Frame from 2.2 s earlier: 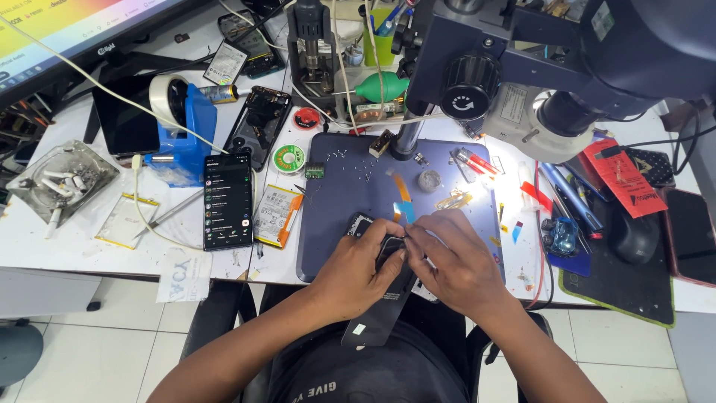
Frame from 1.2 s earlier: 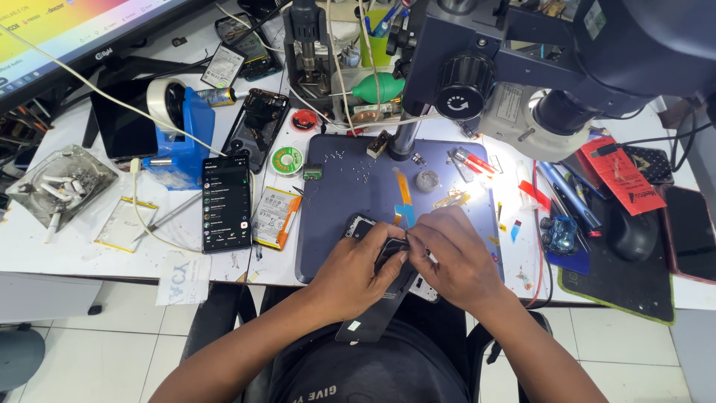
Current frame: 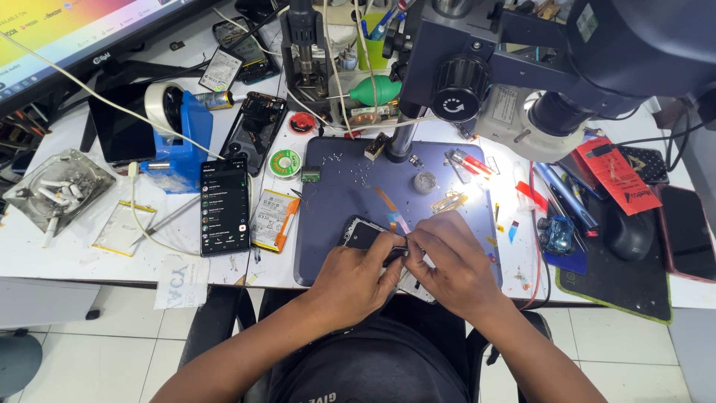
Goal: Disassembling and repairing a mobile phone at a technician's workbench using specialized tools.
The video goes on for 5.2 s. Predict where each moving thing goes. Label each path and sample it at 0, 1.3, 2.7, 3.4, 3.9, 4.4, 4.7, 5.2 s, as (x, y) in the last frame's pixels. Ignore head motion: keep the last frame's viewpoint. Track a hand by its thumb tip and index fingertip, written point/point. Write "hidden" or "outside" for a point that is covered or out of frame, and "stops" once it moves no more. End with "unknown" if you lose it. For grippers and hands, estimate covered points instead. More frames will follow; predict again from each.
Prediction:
phone display panel with flex cable: (367, 307) (377, 302) (379, 302) (383, 314) (386, 318) (387, 320) stops
blue protective film: (397, 222) (397, 212) (409, 223) (409, 238) (408, 243) stops
left hand: (402, 262)/(401, 244) (387, 226)/(397, 230) (396, 242)/(403, 240) (411, 256)/(417, 219) stops
right hand: (411, 236)/(407, 237) (421, 238)/(409, 232) (415, 229)/(433, 211) (416, 225)/(418, 210) (424, 224)/(420, 216) (421, 222)/(420, 219) (418, 224)/(422, 219) (416, 224)/(423, 225)

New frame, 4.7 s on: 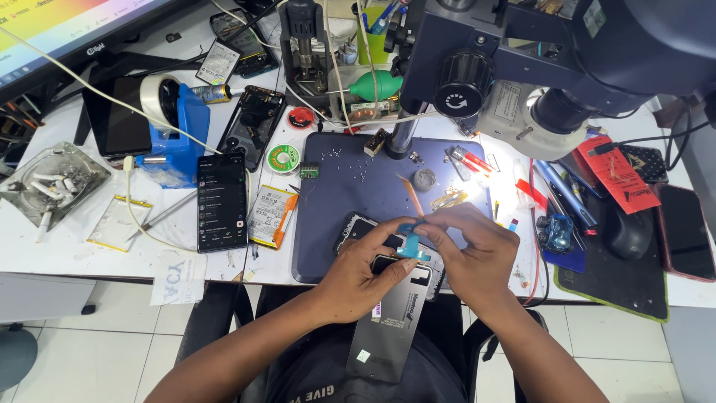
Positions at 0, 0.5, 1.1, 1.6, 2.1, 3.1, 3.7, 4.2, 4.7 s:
phone display panel with flex cable: (388, 320) (391, 320) (392, 320) (392, 321) (389, 317) (381, 301) (383, 303) (380, 306) (381, 311)
blue protective film: (409, 244) (411, 245) (412, 245) (412, 245) (408, 235) (393, 242) (400, 232) (398, 234) (400, 228)
left hand: (412, 253)/(419, 216) (415, 255)/(422, 217) (415, 254)/(424, 215) (415, 256)/(423, 218) (410, 252)/(413, 218) (391, 235)/(388, 225) (401, 245)/(402, 237) (399, 244)/(401, 237) (402, 244)/(405, 241)
right hand: (419, 222)/(423, 216) (417, 222)/(424, 222) (418, 222)/(426, 222) (417, 223)/(427, 224) (418, 219)/(426, 209) (407, 265)/(412, 267) (414, 227)/(412, 216) (408, 230)/(409, 205) (403, 222)/(405, 204)

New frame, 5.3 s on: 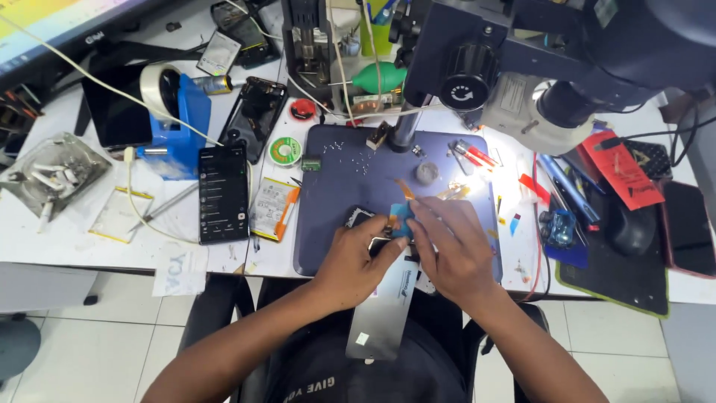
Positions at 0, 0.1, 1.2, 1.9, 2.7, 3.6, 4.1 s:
blue protective film: (401, 219) (403, 226) (396, 233) (481, 247) stops
left hand: (402, 245)/(405, 238) (404, 246)/(407, 237) (384, 230)/(393, 225) (399, 253)/(400, 242) (379, 258)/(402, 249) (379, 260)/(401, 251) (380, 264)/(399, 250)
right hand: (413, 222)/(412, 205) (414, 221)/(414, 203) (405, 249)/(407, 250) (485, 206)/(483, 190) (399, 295)/(400, 289) (399, 298)/(394, 289) (399, 298)/(394, 288)

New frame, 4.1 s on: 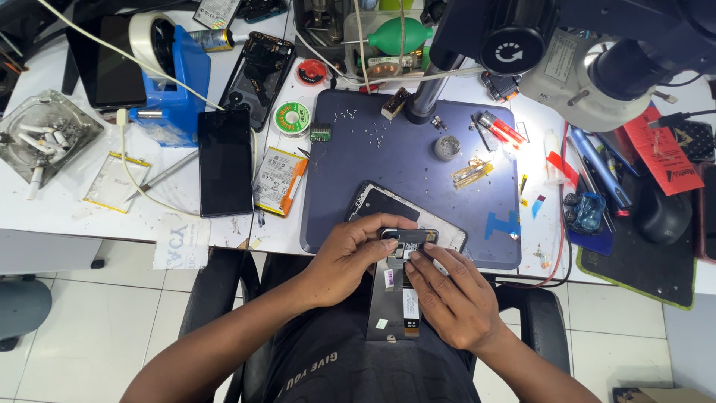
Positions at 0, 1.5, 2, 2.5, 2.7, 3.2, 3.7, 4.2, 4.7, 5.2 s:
phone display panel with flex cable: (397, 285) (401, 286) (402, 289) (423, 265) (457, 209) (497, 194) (488, 191) stops
yellow T-7000 glue tube: (209, 41) (209, 41) (209, 41) (209, 41) (209, 41) (209, 41) (209, 41) (231, 20) outside (450, 263)
left hand: (394, 241)/(415, 227) (399, 255)/(416, 229) (396, 262)/(410, 229) (398, 255)/(405, 227) (371, 198)/(364, 172) (386, 257)/(383, 188) (384, 241)/(372, 177) (225, 42)/(230, 36) (302, 16)/(293, 16) (427, 215)/(438, 220)
right hand: (413, 279)/(408, 267) (437, 258)/(450, 216) (402, 285)/(422, 221) (478, 235)/(472, 219) (524, 214)/(523, 183) (518, 209)/(539, 193) (554, 202)/(563, 195) (508, 227)/(510, 220) (494, 234)/(501, 213) (419, 260)/(424, 243)

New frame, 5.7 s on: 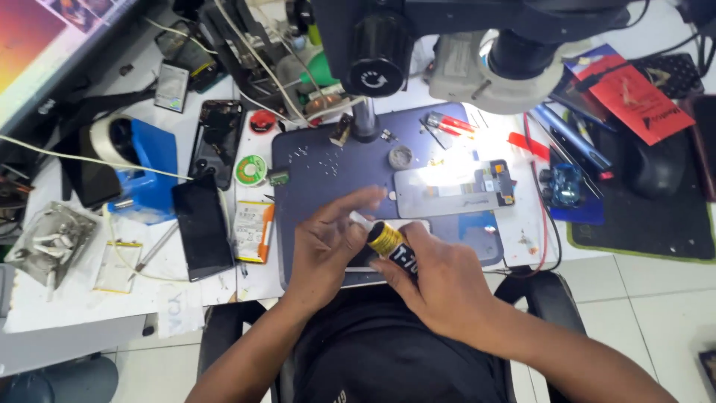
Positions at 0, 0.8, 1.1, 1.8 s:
yellow T-7000 glue tube: (405, 260) (440, 202) (476, 196) (365, 212)
left hand: (364, 228)/(379, 205) (237, 139)/(209, 129) (336, 287)/(316, 215) (338, 274)/(313, 217)
right hand: (378, 264)/(401, 244) (450, 216)/(456, 183) (473, 171)/(476, 168) (380, 184)/(371, 202)

